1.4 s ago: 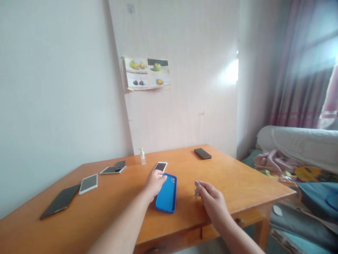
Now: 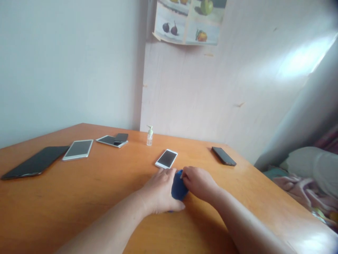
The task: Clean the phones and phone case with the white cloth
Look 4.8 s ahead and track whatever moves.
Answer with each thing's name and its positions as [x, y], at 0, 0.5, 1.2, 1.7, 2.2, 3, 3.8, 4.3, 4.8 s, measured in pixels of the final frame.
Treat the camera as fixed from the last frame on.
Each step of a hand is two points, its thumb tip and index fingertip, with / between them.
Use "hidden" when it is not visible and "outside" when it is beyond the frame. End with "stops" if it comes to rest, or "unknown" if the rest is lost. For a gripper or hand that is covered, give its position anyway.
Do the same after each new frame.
small white cloth: [183, 175] [182, 176] [181, 176] [177, 180] [186, 175] [186, 176] [170, 175] [178, 175] [181, 171]
left hand: [184, 209]/[180, 176] [181, 211]/[175, 171] [177, 208]/[171, 181] [178, 209]/[172, 182] [180, 211]/[172, 183] [179, 183]/[175, 171] [175, 163]/[174, 167] [177, 165]/[175, 165] [183, 172]/[181, 172]
right hand: [186, 179]/[185, 181] [186, 176]/[184, 181] [183, 177]/[183, 180] [184, 179]/[179, 182] [187, 186]/[183, 185] [187, 171]/[187, 172] [187, 164]/[185, 166] [188, 168]/[190, 175] [188, 166]/[188, 175]

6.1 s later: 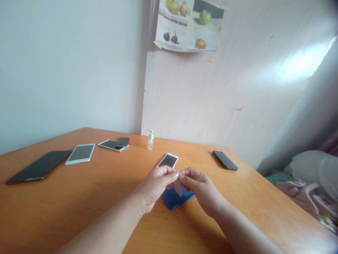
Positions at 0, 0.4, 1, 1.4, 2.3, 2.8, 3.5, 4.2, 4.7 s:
small white cloth: [177, 183] [171, 171] [181, 174] [180, 177] [178, 174] [180, 177] [187, 182] [183, 184] [186, 178]
left hand: [180, 172]/[180, 176] [172, 164]/[171, 167] [179, 171]/[179, 177] [181, 175]/[178, 177] [179, 175]/[175, 172] [182, 179]/[180, 177] [178, 195]/[176, 187] [181, 214]/[172, 186] [183, 215]/[173, 187]
right hand: [182, 175]/[182, 180] [177, 182]/[179, 191] [184, 173]/[184, 176] [183, 173]/[185, 177] [183, 173]/[183, 176] [183, 176]/[181, 179] [188, 183]/[189, 186] [186, 182]/[190, 186] [188, 180]/[192, 183]

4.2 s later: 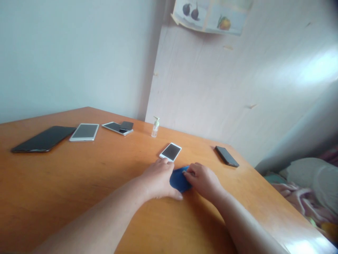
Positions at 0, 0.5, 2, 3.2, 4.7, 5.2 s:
blue phone case: [180, 180] [182, 179] [180, 180] [188, 182] [190, 195] [180, 193]
left hand: [182, 199]/[174, 173] [184, 200]/[175, 174] [180, 195]/[177, 167] [176, 184]/[180, 169] [182, 188]/[180, 162] [171, 180]/[182, 163]
right hand: [188, 171]/[191, 175] [190, 170]/[193, 173] [183, 174]/[183, 175] [189, 177]/[190, 177] [187, 179]/[186, 178] [191, 175]/[189, 175]

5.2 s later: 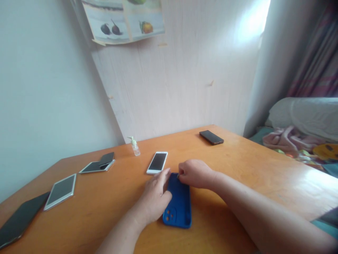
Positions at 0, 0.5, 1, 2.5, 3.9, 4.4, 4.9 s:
blue phone case: [178, 200] [177, 198] [178, 195] [177, 190] [180, 188] stops
small white cloth: [178, 176] [179, 175] [182, 174] [181, 180] [186, 168] hidden hidden
left hand: [166, 193]/[170, 170] [169, 184]/[173, 188] [181, 222]/[170, 178] [183, 212]/[170, 178] [179, 212]/[168, 192] [175, 207]/[170, 191] [174, 206]/[170, 190]
right hand: [182, 178]/[182, 177] [182, 178]/[182, 178] [185, 175]/[185, 176] [186, 182]/[187, 182] [189, 168]/[188, 169] [184, 170]/[182, 171] [184, 170]/[183, 172]

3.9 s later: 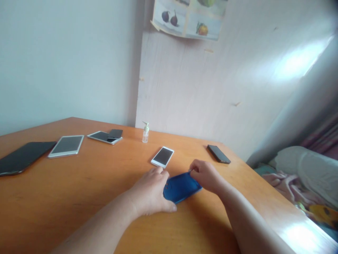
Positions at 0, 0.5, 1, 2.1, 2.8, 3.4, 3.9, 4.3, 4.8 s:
blue phone case: [182, 188] [181, 188] [181, 188] [181, 168] [177, 170] [178, 163] [176, 163] [178, 161] [176, 165]
small white cloth: [190, 171] hidden hidden [193, 159] [178, 164] [174, 165] [178, 162] [173, 165] hidden
left hand: [175, 210]/[168, 188] [172, 204]/[171, 187] [171, 202]/[171, 186] [175, 169]/[171, 176] [173, 169]/[170, 172] [172, 173]/[171, 172] [170, 171]/[169, 169] stops
right hand: [193, 173]/[191, 173] [186, 173]/[184, 174] [188, 173]/[185, 174] [192, 160]/[190, 162] [183, 165]/[179, 165] [181, 165]/[177, 164] [180, 167]/[176, 167] [179, 168]/[175, 168] [185, 162]/[181, 162]

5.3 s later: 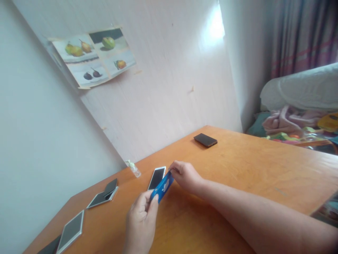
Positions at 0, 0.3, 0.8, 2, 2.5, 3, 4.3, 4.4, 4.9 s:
blue phone case: [163, 188] [161, 190] [161, 191] [160, 193] [158, 188] [155, 186] [158, 188] stops
small white cloth: hidden hidden [166, 183] [166, 187] [169, 179] [160, 175] [160, 174] [161, 173] [163, 171]
left hand: [157, 197]/[158, 196] [158, 198]/[160, 196] [158, 199]/[162, 199] [159, 198]/[161, 193] [154, 197]/[154, 189] [153, 197]/[155, 195] [159, 199]/[160, 198] stops
right hand: [172, 173]/[169, 175] [167, 181]/[164, 184] [166, 182]/[164, 186] [170, 190]/[166, 192] [172, 184]/[168, 184] [162, 180]/[156, 179] [164, 179]/[158, 179] [164, 179]/[158, 179] [166, 175]/[161, 175]

